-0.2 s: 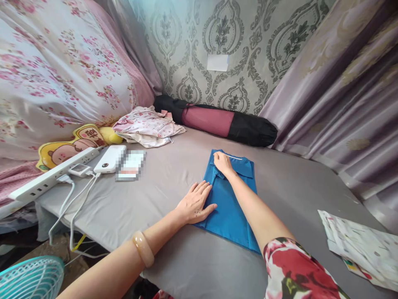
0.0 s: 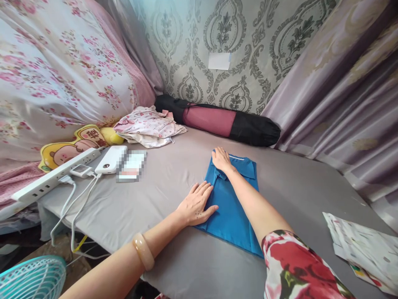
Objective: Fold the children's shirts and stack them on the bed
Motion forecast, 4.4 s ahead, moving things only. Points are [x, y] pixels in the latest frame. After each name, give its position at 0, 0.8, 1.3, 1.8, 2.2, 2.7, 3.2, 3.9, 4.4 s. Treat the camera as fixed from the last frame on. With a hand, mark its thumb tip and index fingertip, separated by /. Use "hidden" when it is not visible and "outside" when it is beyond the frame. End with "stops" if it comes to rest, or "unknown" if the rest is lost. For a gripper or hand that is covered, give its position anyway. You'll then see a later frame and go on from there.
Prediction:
left hand: [219, 209]/[215, 188] [218, 210]/[216, 190] [217, 210]/[216, 190] [217, 210]/[215, 190] [221, 185]/[219, 173] [224, 188]/[220, 175] [214, 238]/[211, 208] [217, 232]/[214, 231] [195, 223]/[209, 217]
right hand: [213, 152]/[214, 149] [209, 160]/[214, 154] [213, 158]/[216, 154] [233, 184]/[238, 175] [235, 190]/[239, 178] [236, 193]/[239, 182] [241, 240]/[247, 218] [232, 247]/[229, 229] [270, 252]/[254, 226]

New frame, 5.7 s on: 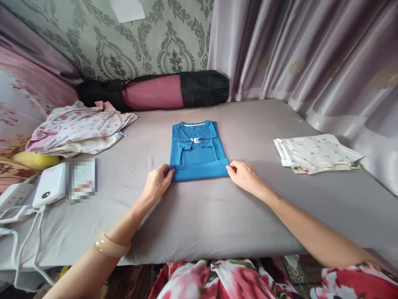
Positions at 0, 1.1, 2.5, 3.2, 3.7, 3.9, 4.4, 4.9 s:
blue children's T-shirt: [198, 152] [196, 151] [197, 151] [197, 151] [196, 151] [197, 152] [197, 149] [200, 165]
left hand: [173, 170]/[172, 172] [195, 183]/[196, 167] [189, 166]/[187, 154] [185, 165]/[183, 152] [194, 179]/[195, 178] [194, 178]/[193, 180] [176, 174]/[185, 168] [166, 193]/[183, 185]
right hand: [229, 167]/[232, 174] [200, 185]/[195, 170] [207, 164]/[204, 152] [213, 158]/[211, 146] [203, 183]/[195, 172] [203, 183]/[194, 172] [231, 167]/[213, 160] [241, 185]/[219, 180]

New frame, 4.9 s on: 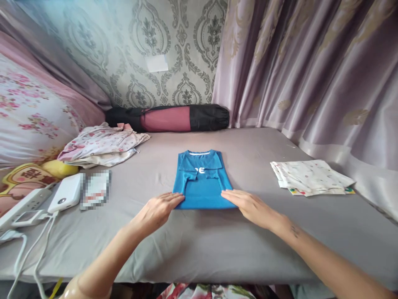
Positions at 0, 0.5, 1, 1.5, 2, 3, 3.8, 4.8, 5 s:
blue children's T-shirt: [203, 181] [203, 178] [202, 170] stops
left hand: [170, 205]/[186, 199] [178, 175]/[175, 181] [179, 161]/[180, 164] [181, 161]/[180, 163] [180, 161]/[177, 162] [200, 170]/[199, 162] [197, 166]/[192, 160] [201, 174]/[194, 165] [197, 171]/[192, 164]
right hand: [240, 202]/[220, 196] [228, 174]/[225, 175] [222, 158]/[222, 161] [222, 157]/[223, 160] [222, 157]/[224, 159] [202, 170]/[199, 161] [208, 164]/[208, 157] [209, 169]/[212, 160] [204, 168]/[206, 159]

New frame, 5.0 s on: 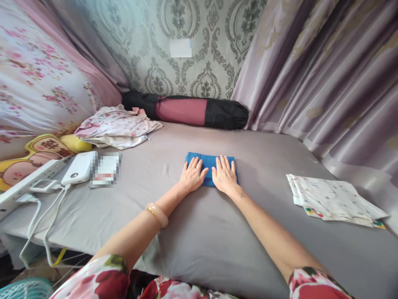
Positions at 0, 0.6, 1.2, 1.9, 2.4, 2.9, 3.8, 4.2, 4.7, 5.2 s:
blue children's T-shirt: [210, 169] [210, 169] [210, 169] [210, 169] [210, 169] [210, 169] [212, 170] [211, 170] [213, 170] [219, 139]
left hand: [207, 169]/[201, 161] [193, 170]/[192, 162] [188, 166]/[189, 159] [188, 163]/[187, 157] [186, 163]/[187, 157] [204, 166]/[203, 158] [201, 157]/[199, 153] [197, 159]/[197, 156] [199, 158]/[197, 155] [201, 131]/[203, 129]
right hand: [214, 168]/[217, 158] [198, 165]/[200, 155] [192, 161]/[195, 152] [187, 166]/[188, 155] [197, 164]/[198, 154] [207, 168]/[207, 159] [222, 161]/[223, 158] [225, 162]/[223, 157] [229, 161]/[228, 160] [239, 136]/[233, 131]

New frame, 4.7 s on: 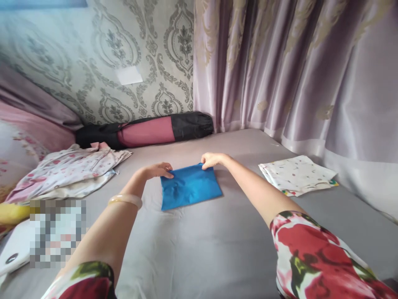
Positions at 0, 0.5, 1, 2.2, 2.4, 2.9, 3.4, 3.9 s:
blue children's T-shirt: [190, 186] [184, 155] [189, 179] stops
left hand: [173, 177]/[173, 173] [166, 152]/[169, 148] [168, 193]/[179, 189] [191, 180]/[187, 171] [188, 175]/[186, 167] [188, 176]/[187, 168] [188, 177]/[182, 168] [179, 177]/[175, 170]
right hand: [204, 170]/[204, 169] [204, 145]/[198, 142] [215, 182]/[207, 184] [194, 179]/[192, 170] [193, 174]/[190, 166] [191, 177]/[188, 169] [195, 175]/[194, 166] [203, 172]/[204, 164]

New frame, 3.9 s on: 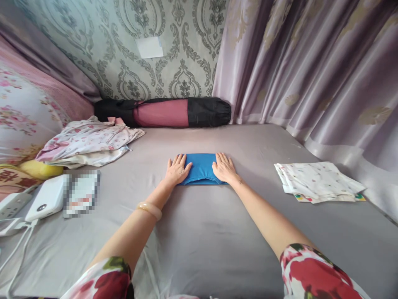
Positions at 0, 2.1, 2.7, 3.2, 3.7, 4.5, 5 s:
blue children's T-shirt: [201, 169] [202, 170] [286, 165] [338, 173] [336, 182] [328, 183] [297, 177]
left hand: [191, 163]/[186, 156] [190, 157]/[182, 158] [256, 152]/[249, 154] [301, 165]/[298, 168] [297, 172]/[293, 176] [290, 186]/[279, 177] [210, 167]/[210, 166]
right hand: [215, 163]/[217, 154] [223, 167]/[225, 167] [307, 159]/[308, 161] [356, 161]/[353, 162] [356, 172]/[349, 172] [315, 170]/[315, 167] unknown

